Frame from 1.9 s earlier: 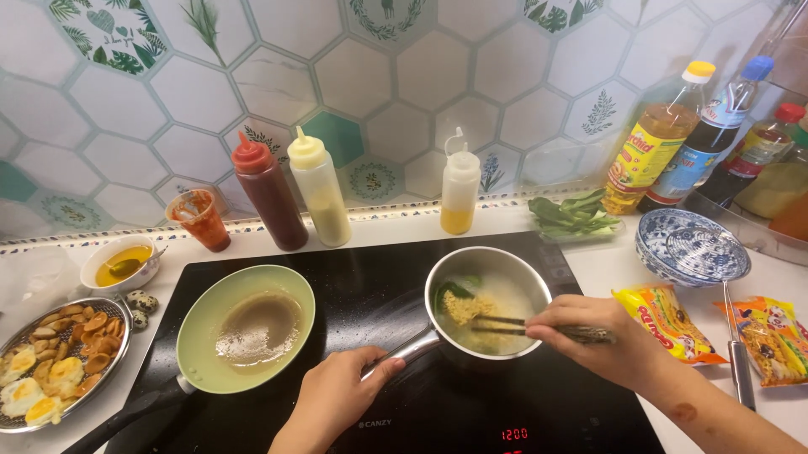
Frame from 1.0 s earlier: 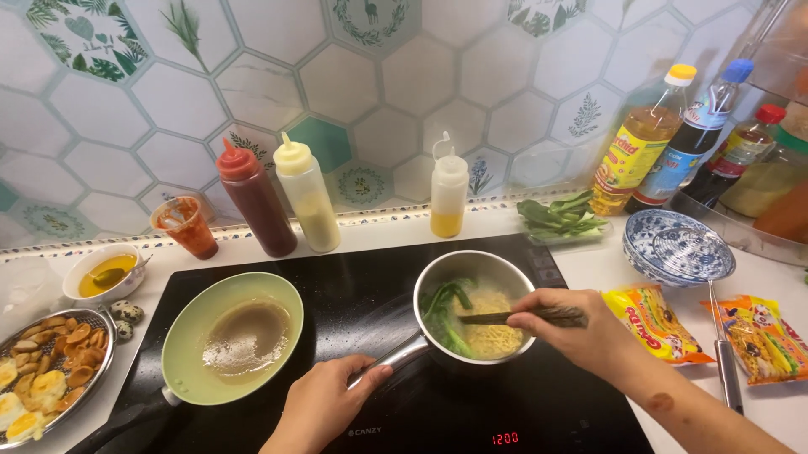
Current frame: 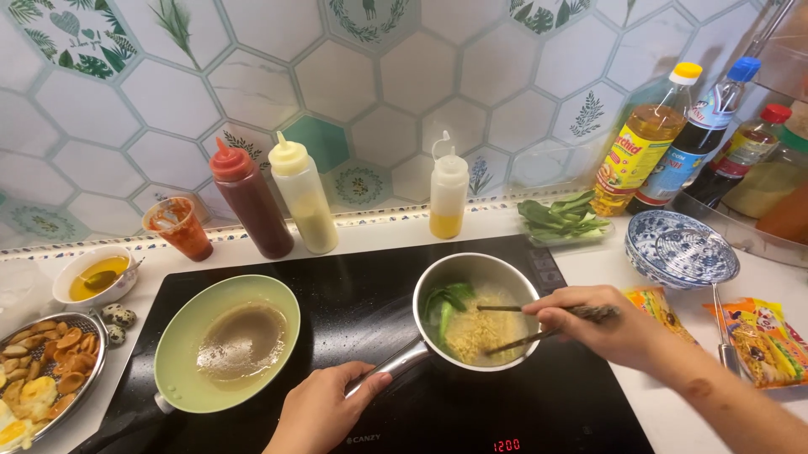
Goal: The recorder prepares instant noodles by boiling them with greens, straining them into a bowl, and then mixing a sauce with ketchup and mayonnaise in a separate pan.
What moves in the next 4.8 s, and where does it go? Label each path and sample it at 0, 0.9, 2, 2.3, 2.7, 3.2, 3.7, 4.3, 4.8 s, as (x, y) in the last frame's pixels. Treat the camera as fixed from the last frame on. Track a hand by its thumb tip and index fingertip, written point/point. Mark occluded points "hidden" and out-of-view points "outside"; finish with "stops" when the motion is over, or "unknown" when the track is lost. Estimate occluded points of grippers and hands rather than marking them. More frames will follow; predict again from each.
pair of dark wooden chopsticks: (548, 323) (576, 287) (557, 325) (553, 310) (540, 325) (558, 324) (520, 317) (570, 309) (527, 349)
yellow instant noodles: (482, 333) (462, 328) (458, 326) (457, 320) (454, 324) (468, 338) (480, 339) (476, 336) (457, 320)
boiled leafy greens: (446, 305) (448, 300) (462, 295) (465, 291) (475, 299) (459, 303) (469, 298) (456, 296) (464, 290)
right hand: (546, 316)/(529, 314) (635, 251)/(593, 282) (580, 293)/(554, 317) (626, 285)/(589, 301) (561, 291)/(541, 314) (559, 297)/(549, 317) (524, 307)/(522, 317) (576, 289)/(560, 296) (541, 341)/(524, 343)

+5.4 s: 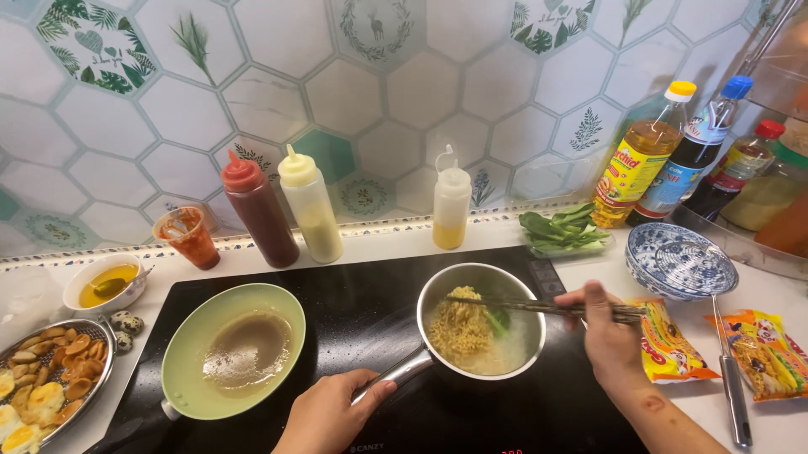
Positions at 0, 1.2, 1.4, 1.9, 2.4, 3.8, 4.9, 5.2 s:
pair of dark wooden chopsticks: (548, 308) (561, 329) (575, 311) (551, 328) (532, 358) (536, 334) (524, 342) (583, 312)
yellow instant noodles: (461, 325) (456, 324) (464, 327) (464, 344) (474, 343) (470, 346) (484, 352) (485, 347)
boiled leafy greens: (494, 317) (483, 305) (487, 315) (459, 314) (461, 310) (459, 315) (476, 314) (470, 315)
right hand: (597, 284)/(564, 305) (610, 306)/(581, 324) (629, 287)/(599, 309) (542, 321)/(537, 324) (536, 345)/(524, 341) (527, 319)/(533, 331) (530, 338)/(523, 332) (570, 298)/(574, 308)

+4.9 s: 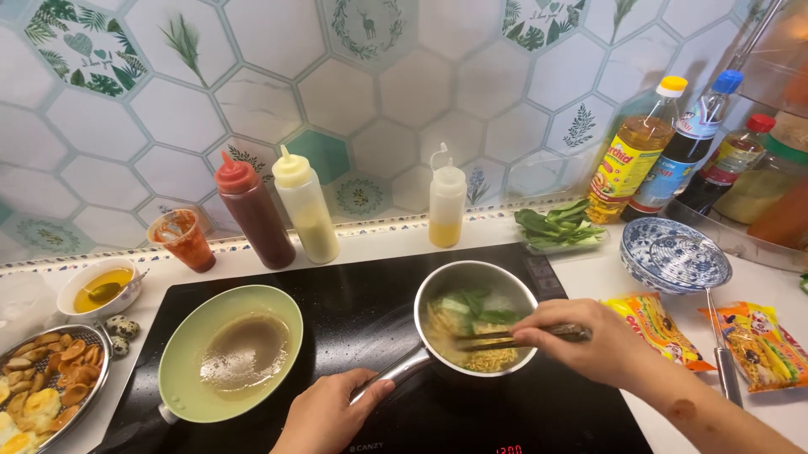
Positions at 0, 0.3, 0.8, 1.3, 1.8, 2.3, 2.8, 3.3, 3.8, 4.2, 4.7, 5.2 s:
pair of dark wooden chopsticks: (520, 338) (578, 307) (527, 327) (577, 324) (532, 354) (578, 316) (563, 304) (540, 318) (549, 320) (544, 329) (531, 309) (557, 325)
yellow instant noodles: (481, 348) (481, 344) (474, 342) (478, 345) (465, 334) (466, 310) (464, 339) (478, 341) (487, 337) (493, 338) stops
boiled leafy greens: (472, 311) (466, 312) (466, 306) (462, 308) (475, 305) (499, 311) (481, 316) (466, 310) (449, 316) (456, 324) (462, 336) (463, 333)
right hand: (526, 333)/(519, 328) (564, 293)/(569, 303) (546, 321)/(533, 315) (568, 307)/(564, 316) (536, 356)/(525, 351) (639, 296)/(602, 312) (600, 270)/(575, 298) (539, 312)/(542, 312) (547, 309)/(544, 311) (544, 319)/(542, 327) (529, 304)/(525, 300) (552, 323)/(541, 323)

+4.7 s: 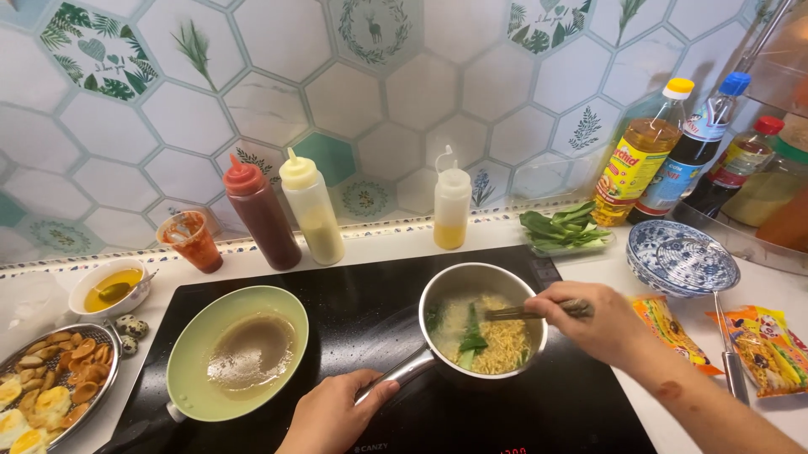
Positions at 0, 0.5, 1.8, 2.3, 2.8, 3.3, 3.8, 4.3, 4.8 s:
pair of dark wooden chopsticks: (538, 311) (563, 328) (541, 353) (571, 327) (584, 304) (568, 313) (534, 341) (548, 339) (575, 317)
yellow instant noodles: (500, 340) (499, 336) (477, 338) (464, 326) (468, 335) (474, 332) (479, 333) (481, 333) (470, 329)
boiled leafy greens: (468, 338) (469, 335) (437, 322) (434, 313) (432, 316) (432, 324) stops
right hand: (535, 306)/(532, 302) (559, 325)/(548, 325) (548, 350)/(543, 347) (639, 308)/(604, 323) (647, 265)/(616, 293) (572, 310)/(570, 311) (546, 348)/(539, 336) (560, 332)/(544, 336) (644, 296)/(604, 314)

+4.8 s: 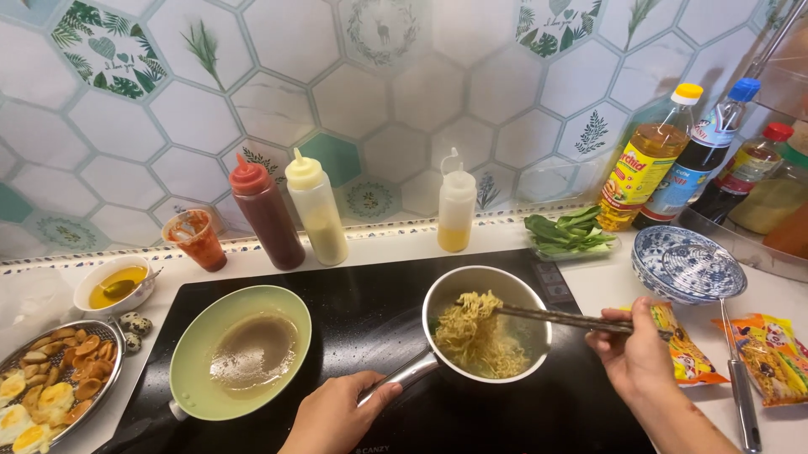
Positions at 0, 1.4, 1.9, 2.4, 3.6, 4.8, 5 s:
pair of dark wooden chopsticks: (578, 320) (546, 335) (572, 330) (604, 258) (550, 328) (587, 293) (560, 310)
yellow instant noodles: (472, 330) (484, 321) (485, 324) (491, 279) (486, 326) (475, 330) (471, 334)
boiled leafy greens: (437, 327) (465, 351) (468, 353) (474, 361) (467, 355) (496, 360) (504, 358)
right hand: (648, 300)/(607, 317) (554, 329)/(538, 334) (629, 316)/(592, 329) (707, 245)/(660, 263) (560, 313)/(543, 321) (653, 247)/(615, 281) (605, 280)/(581, 301)

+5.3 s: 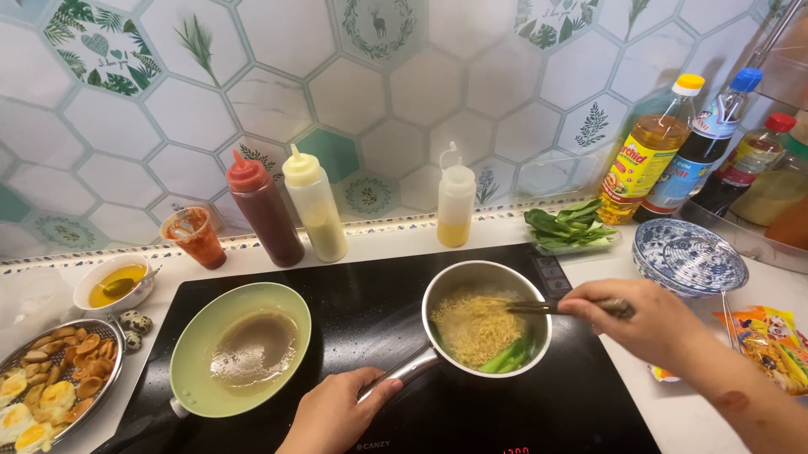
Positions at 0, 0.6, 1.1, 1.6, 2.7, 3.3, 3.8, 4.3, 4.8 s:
pair of dark wooden chopsticks: (568, 308) (537, 310) (569, 320) (567, 329) (548, 337) (568, 315) (566, 327) (550, 335) (597, 312)
yellow instant noodles: (477, 327) (479, 332) (480, 326) (473, 333) (486, 332) (496, 329) (495, 329) (488, 330) (492, 321)
boiled leafy greens: (505, 357) (506, 362) (491, 366) hidden (464, 347) (461, 347) (483, 356) (495, 361) (494, 360)
right hand: (564, 312)/(560, 306) (556, 308)/(542, 311) (568, 307)/(561, 316) (613, 305)/(576, 322) (575, 317)/(564, 328) (568, 318)/(560, 310) (591, 308)/(569, 318) (569, 321)/(546, 325) (672, 293)/(629, 311)

